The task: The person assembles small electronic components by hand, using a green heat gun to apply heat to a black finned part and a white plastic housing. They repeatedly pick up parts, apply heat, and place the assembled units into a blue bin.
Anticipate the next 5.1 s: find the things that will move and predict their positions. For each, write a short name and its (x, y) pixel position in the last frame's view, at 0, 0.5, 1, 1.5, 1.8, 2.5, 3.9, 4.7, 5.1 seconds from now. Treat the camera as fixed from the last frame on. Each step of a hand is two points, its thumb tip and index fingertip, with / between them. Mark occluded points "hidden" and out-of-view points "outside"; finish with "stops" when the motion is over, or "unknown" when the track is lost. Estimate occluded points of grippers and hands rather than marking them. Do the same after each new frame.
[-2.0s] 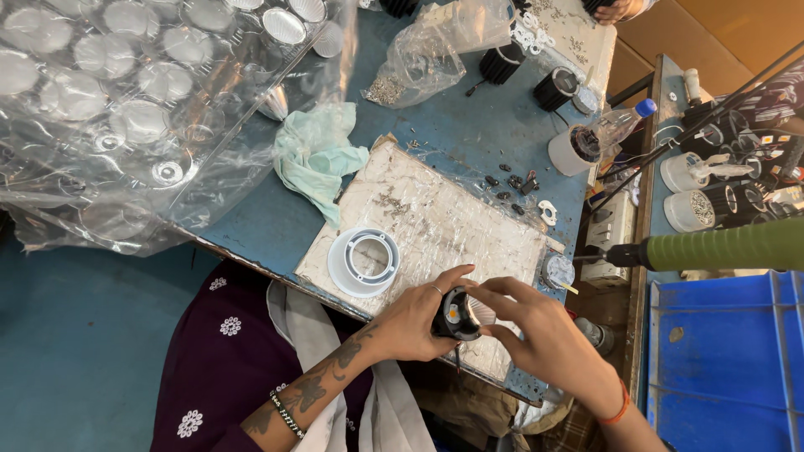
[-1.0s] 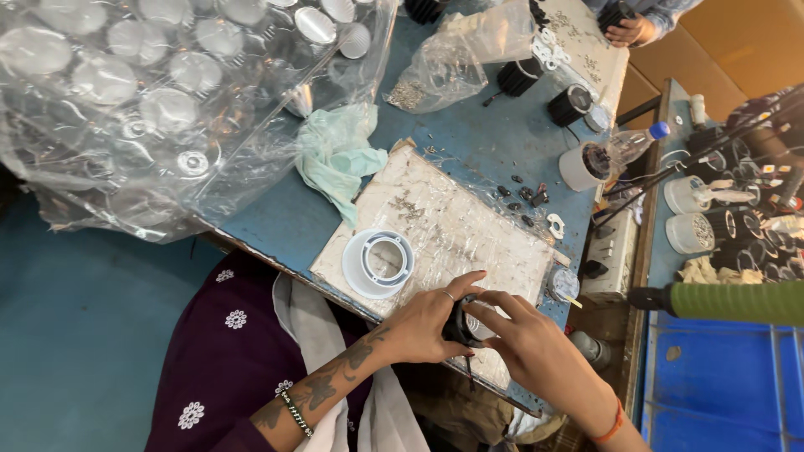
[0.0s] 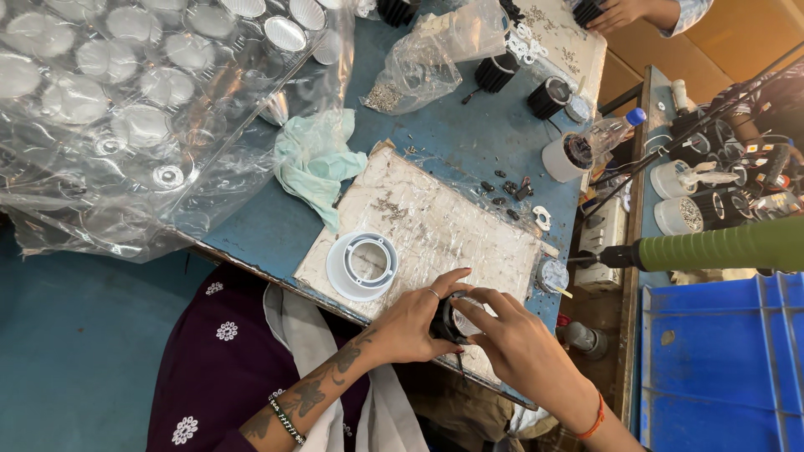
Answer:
black finned lamp body with wire: (452, 319) (451, 321) (455, 320) (455, 325) (456, 326) (456, 328) (451, 327) (451, 337) (455, 334)
ribbed silver reflector cup: (469, 318) (465, 319) (465, 320) (466, 326) (466, 325) (465, 328) stops
left hand: (460, 352)/(467, 266) (461, 356)/(469, 268) (460, 355)/(467, 268) (461, 359)/(469, 271) (462, 358)/(471, 271) (460, 360)/(469, 272) (459, 362)/(465, 293) (439, 356)/(465, 285) (449, 356)/(456, 272)
right hand: (475, 342)/(454, 299) (471, 346)/(452, 307) (467, 351)/(464, 291) (465, 355)/(459, 303) (467, 354)/(456, 306) (469, 321)/(460, 309) (476, 327)/(477, 311) (460, 330)/(462, 307) (461, 326)/(453, 305)

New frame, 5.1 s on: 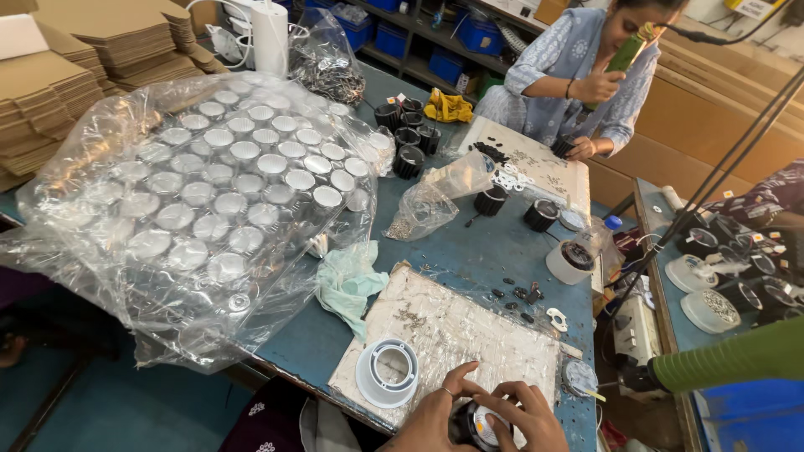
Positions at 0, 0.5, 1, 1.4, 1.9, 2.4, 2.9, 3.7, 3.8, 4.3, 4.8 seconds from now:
ribbed silver reflector cup: (491, 424) (484, 420) (488, 415) stops
left hand: (478, 448)/(472, 362) (473, 451)/(467, 372) (487, 448)/(472, 386) (491, 448)/(478, 392) (489, 447)/(479, 397) stops
right hand: (489, 420)/(477, 398) (481, 407)/(483, 400) (491, 404)/(489, 393) (497, 408)/(496, 399) (502, 411)/(499, 401) (507, 410)/(506, 401) stops

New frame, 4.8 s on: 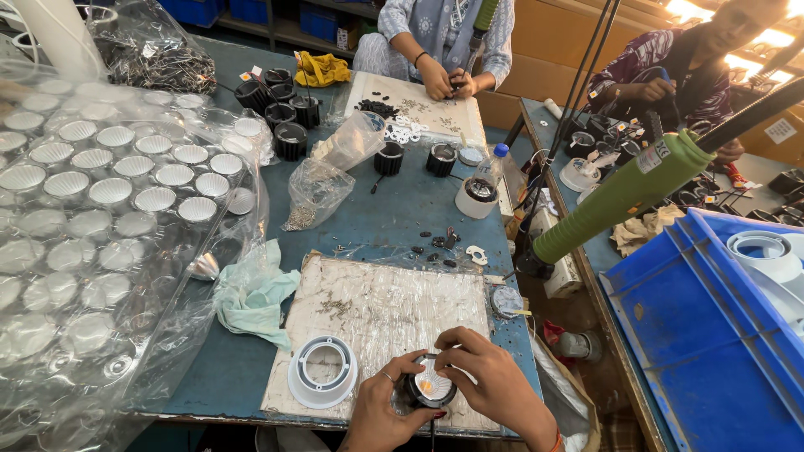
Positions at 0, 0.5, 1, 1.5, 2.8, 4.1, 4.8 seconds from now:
ribbed silver reflector cup: (433, 380) (433, 378) (434, 377) (435, 374) (430, 364) (430, 378) (434, 386)
left hand: (441, 412)/(419, 372) (441, 412)/(419, 371) (440, 407)/(419, 370) (441, 405)/(420, 367) (430, 393)/(415, 354) (425, 427)/(397, 358) (341, 390)/(279, 343)
right hand: (445, 375)/(443, 369) (451, 379)/(450, 373) (497, 374)/(492, 365) (557, 366)/(557, 354) outside (448, 422)/(476, 352) (416, 417)/(462, 339)

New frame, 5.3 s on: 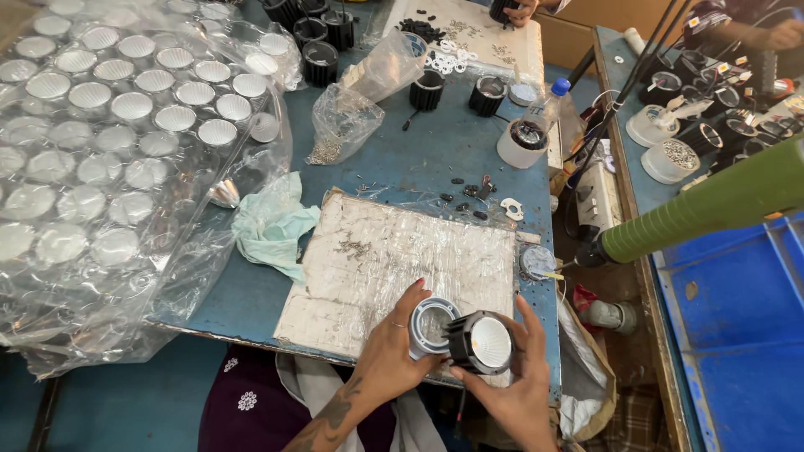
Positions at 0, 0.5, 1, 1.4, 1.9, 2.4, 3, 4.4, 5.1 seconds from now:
black finned lamp body with wire: (477, 343) (416, 337) (395, 321) (385, 297) (395, 299) (418, 302) (439, 316) (443, 318) (442, 311)
white plastic ring housing: (432, 329) (435, 330) (437, 330) (431, 329) (426, 332) (424, 339) (439, 342) (452, 347) (449, 341)
ribbed silver reflector cup: (490, 342) (425, 336) (411, 327) (404, 302) (415, 312) hidden hidden hidden hidden
left hand: (443, 358)/(420, 281) (383, 347)/(401, 319) (377, 337)/(391, 293) (372, 309)/(381, 267) (387, 317)/(396, 265) (413, 329)/(431, 265) (415, 339)/(465, 303) (443, 351)/(450, 295) (433, 341)/(464, 291)
right hand: (455, 368)/(523, 298) (386, 373)/(445, 291) (425, 365)/(485, 290) (409, 352)/(460, 291) (408, 355)/(467, 291) (407, 350)/(470, 290) (410, 344)/(476, 290) (413, 347)/(474, 290) (419, 341)/(476, 283)

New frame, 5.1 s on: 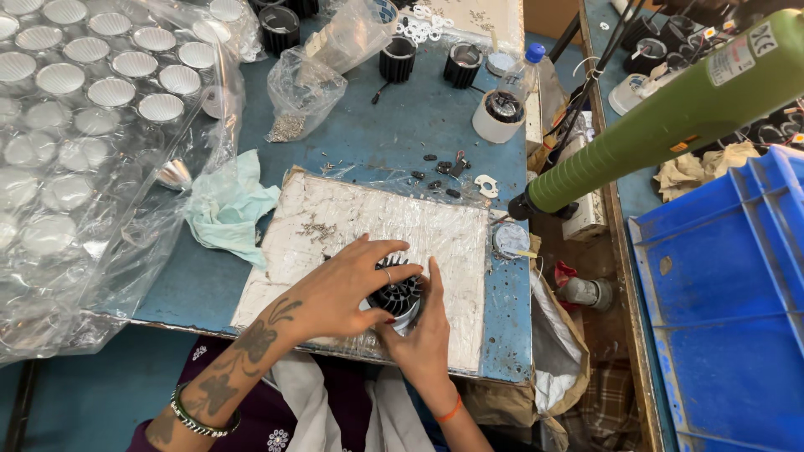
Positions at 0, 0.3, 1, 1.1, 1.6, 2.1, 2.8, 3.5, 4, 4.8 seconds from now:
white plastic ring housing: (402, 319) (401, 317) (399, 314) (399, 313) (398, 314) (397, 314) (368, 305) stops
green electric screwdriver: (666, 119) (666, 119) (666, 119) (666, 119) (666, 119) (666, 119) (666, 119) (666, 119) (666, 119) (589, 191)
left hand: (389, 319)/(420, 268) (377, 318)/(420, 271) (384, 312)/(415, 264) (386, 312)/(415, 262) (378, 316)/(413, 267) (375, 317)/(414, 274) (381, 288)/(399, 215) (466, 278)/(468, 216) (297, 244)/(301, 238) (312, 221)/(304, 219)
right hand: (379, 319)/(436, 259) (381, 320)/(434, 258) (380, 320)/(408, 269) (381, 318)/(409, 268) (379, 319)/(411, 265) (379, 321)/(408, 269) (413, 311)/(449, 252) (520, 309)/(564, 266) (600, 213)/(660, 178) (669, 170)/(633, 153)

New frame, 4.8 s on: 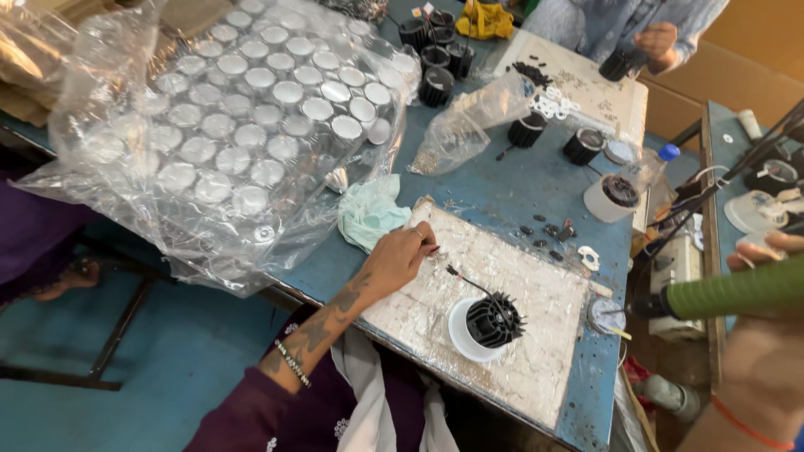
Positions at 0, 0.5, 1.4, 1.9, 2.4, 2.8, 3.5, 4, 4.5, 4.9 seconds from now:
green electric screwdriver: (741, 291) (726, 354) (732, 383) (736, 384) (737, 366) (705, 325) (674, 316) (665, 307) (652, 309) (655, 312)
left hand: (434, 248)/(427, 244) (429, 336)/(421, 317) (491, 391)/(485, 349) (496, 392)/(495, 362) (507, 374)/(493, 330) (508, 345)/(502, 310) (507, 339)/(499, 303) (510, 344)/(496, 302) (510, 347)/(505, 306) (509, 347)/(505, 305)
right hand: outside/(779, 267) (802, 345)/(766, 334) (789, 445)/(657, 354) (784, 448)/(663, 358) (775, 424)/(665, 341) (727, 373)/(652, 302) (690, 367)/(626, 302) (681, 360)/(620, 298) (649, 351)/(609, 292) (649, 355)/(609, 297)

